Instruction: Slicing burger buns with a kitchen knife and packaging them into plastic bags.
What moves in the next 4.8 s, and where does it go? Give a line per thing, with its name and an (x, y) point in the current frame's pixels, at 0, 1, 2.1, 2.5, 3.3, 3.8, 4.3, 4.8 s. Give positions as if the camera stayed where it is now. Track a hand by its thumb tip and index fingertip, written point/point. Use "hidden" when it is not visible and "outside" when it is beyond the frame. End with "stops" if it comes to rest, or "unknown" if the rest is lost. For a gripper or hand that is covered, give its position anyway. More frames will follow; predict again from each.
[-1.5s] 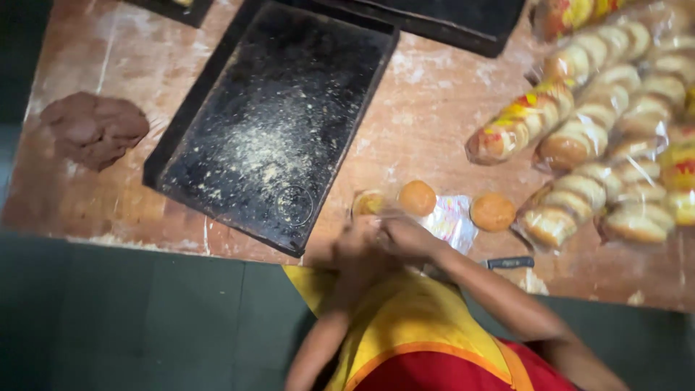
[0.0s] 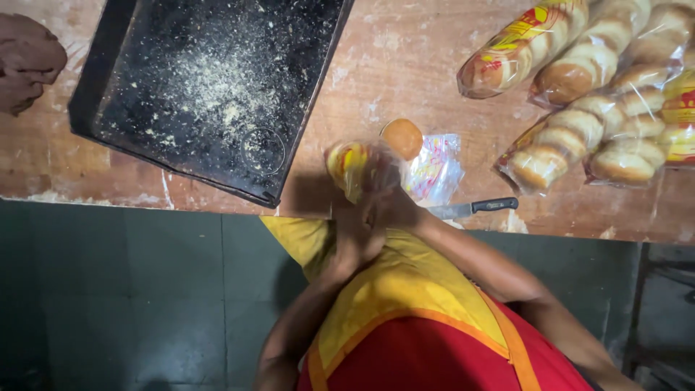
clear plastic bag with yellow and red print: (362, 172) (352, 167) (294, 240) (159, 280) outside outside outside outside
black-handled kitchen knife: (469, 209) (469, 209) (465, 214) (465, 211) hidden hidden hidden outside
golden burger bun: (402, 139) (373, 180) (296, 232) (166, 269) outside outside outside outside
left hand: (376, 199)/(373, 185) (353, 182)/(358, 167) (245, 250)/(245, 217) (128, 308)/(132, 276) outside outside outside outside
right hand: (369, 208)/(364, 208) (376, 207)/(365, 153) (470, 213)/(465, 194) (479, 206)/(485, 201) (240, 268)/(249, 265) (69, 262)/(78, 259) unknown

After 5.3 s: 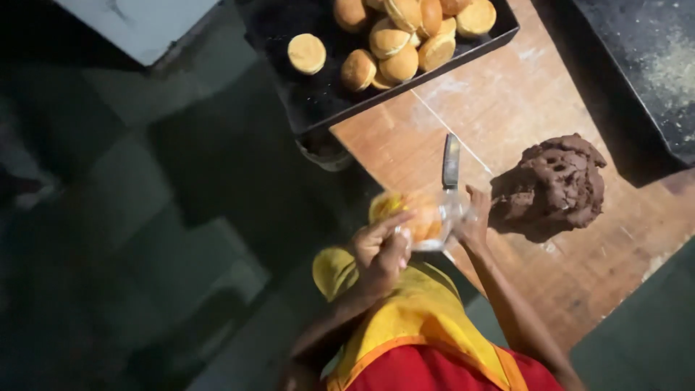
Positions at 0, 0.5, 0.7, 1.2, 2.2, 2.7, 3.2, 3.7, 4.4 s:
clear plastic bag with yellow and red print: (415, 219) (407, 172) (405, 159) (390, 125) stops
black-handled kitchen knife: (450, 179) (450, 179) (450, 179) (450, 179) (380, 99) (300, 87) (312, 113) (308, 103) (310, 92)
sesame burger bun with pale base: (306, 53) (306, 53) (306, 53) (312, 61) (296, 29) (259, 56) stops
left hand: (404, 240)/(417, 224) (434, 144)/(442, 139) (378, 102)/(382, 97) (320, 73)/(305, 44) (264, 38)/(300, 20) (252, 69)/(256, 46) (248, 68)/(250, 47) (248, 67)/(254, 47) (254, 69)/(256, 47)
right hand: (449, 214)/(465, 195) (428, 144)/(437, 128) (404, 123)/(403, 113) (356, 95)/(358, 78) (383, 117)/(388, 113) (322, 104)/(322, 93) (341, 136)/(336, 115) (329, 130)/(330, 111) (328, 123)/(327, 108)

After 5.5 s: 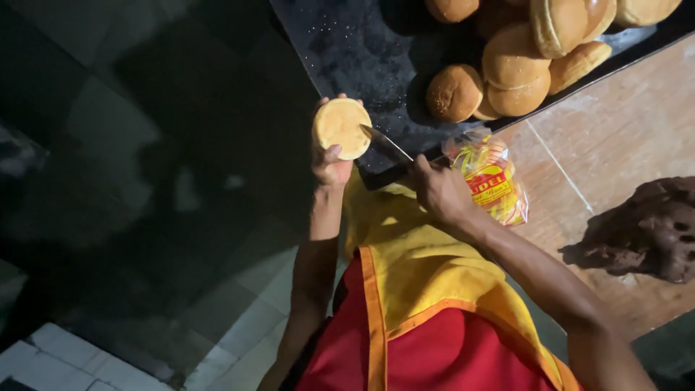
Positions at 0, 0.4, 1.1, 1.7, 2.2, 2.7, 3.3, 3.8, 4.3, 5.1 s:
black-handled kitchen knife: (395, 149) (395, 156) (399, 149) (556, 155) (552, 184) stops
sesame burger bun with pale base: (342, 129) (345, 131) (345, 133) (339, 140) (414, 164) (489, 170) (512, 203) (509, 207) (512, 214) (515, 213)
left hand: (337, 151)/(329, 97) (339, 152)/(331, 99) (342, 153)/(332, 101) (287, 133)/(333, 105) (374, 127)/(400, 136) (438, 132)/(435, 111) (518, 188)/(525, 168) (496, 203)/(516, 201) (496, 211)/(519, 207) (501, 216)/(514, 210)
right hand: (416, 187)/(417, 175) (417, 191)/(418, 173) (419, 188)/(419, 172) (533, 179)/(534, 183) (436, 211)/(474, 163) (519, 182)/(505, 151) (502, 222)/(522, 175) (501, 226)/(515, 177) (507, 232)/(520, 185) (510, 229)/(522, 183)

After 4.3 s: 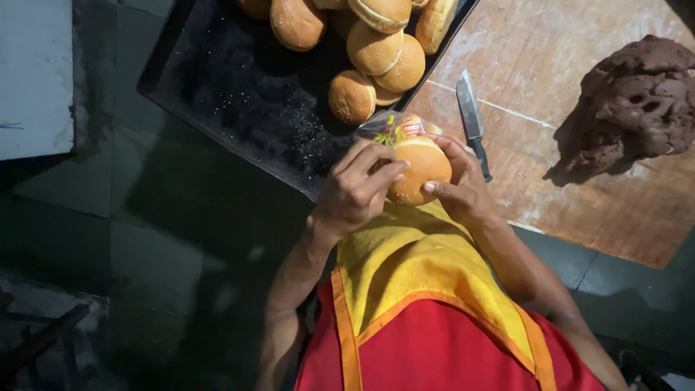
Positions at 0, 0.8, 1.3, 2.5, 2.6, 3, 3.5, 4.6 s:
clear plastic bag with yellow and red print: (402, 128) (402, 128) (402, 128) (458, 166) (469, 169) (463, 169) (450, 171) (449, 183)
sesame burger bun with pale base: (418, 171) (422, 168) (428, 154) (554, 114) (603, 125) (512, 165) (470, 175) (448, 177)
left hand: (393, 177)/(403, 164) (401, 178)/(403, 169) (411, 180)/(413, 170) (429, 155)/(438, 155) (464, 182)/(472, 180) (466, 222)/(455, 217) (458, 221)/(449, 212) (433, 229)/(425, 217)
right hand: (429, 188)/(427, 140) (432, 184)/(430, 137) (448, 164)/(438, 132) (553, 150)/(538, 111) (587, 170)/(573, 114) (526, 196)/(522, 140) (483, 203)/(488, 149) (470, 203)/(460, 171)

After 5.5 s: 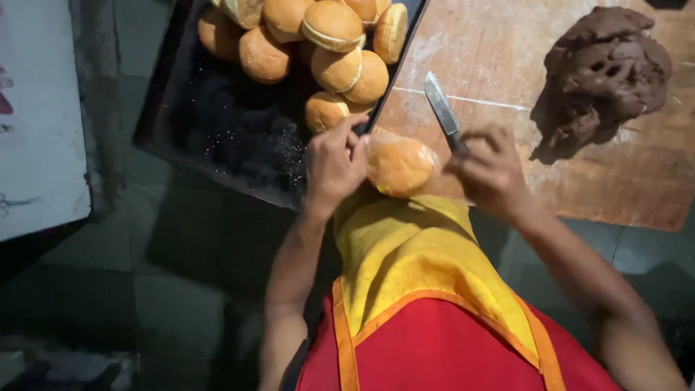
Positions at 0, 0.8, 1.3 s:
clear plastic bag with yellow and red print: (402, 165) (393, 141) (394, 151)
sesame burger bun with pale base: (402, 166) (380, 119) (379, 133)
left hand: (367, 136)/(367, 115) (340, 120)/(362, 86) (338, 109)/(381, 99)
right hand: (451, 171)/(449, 166) (422, 82)/(415, 86) (413, 106)/(401, 100)

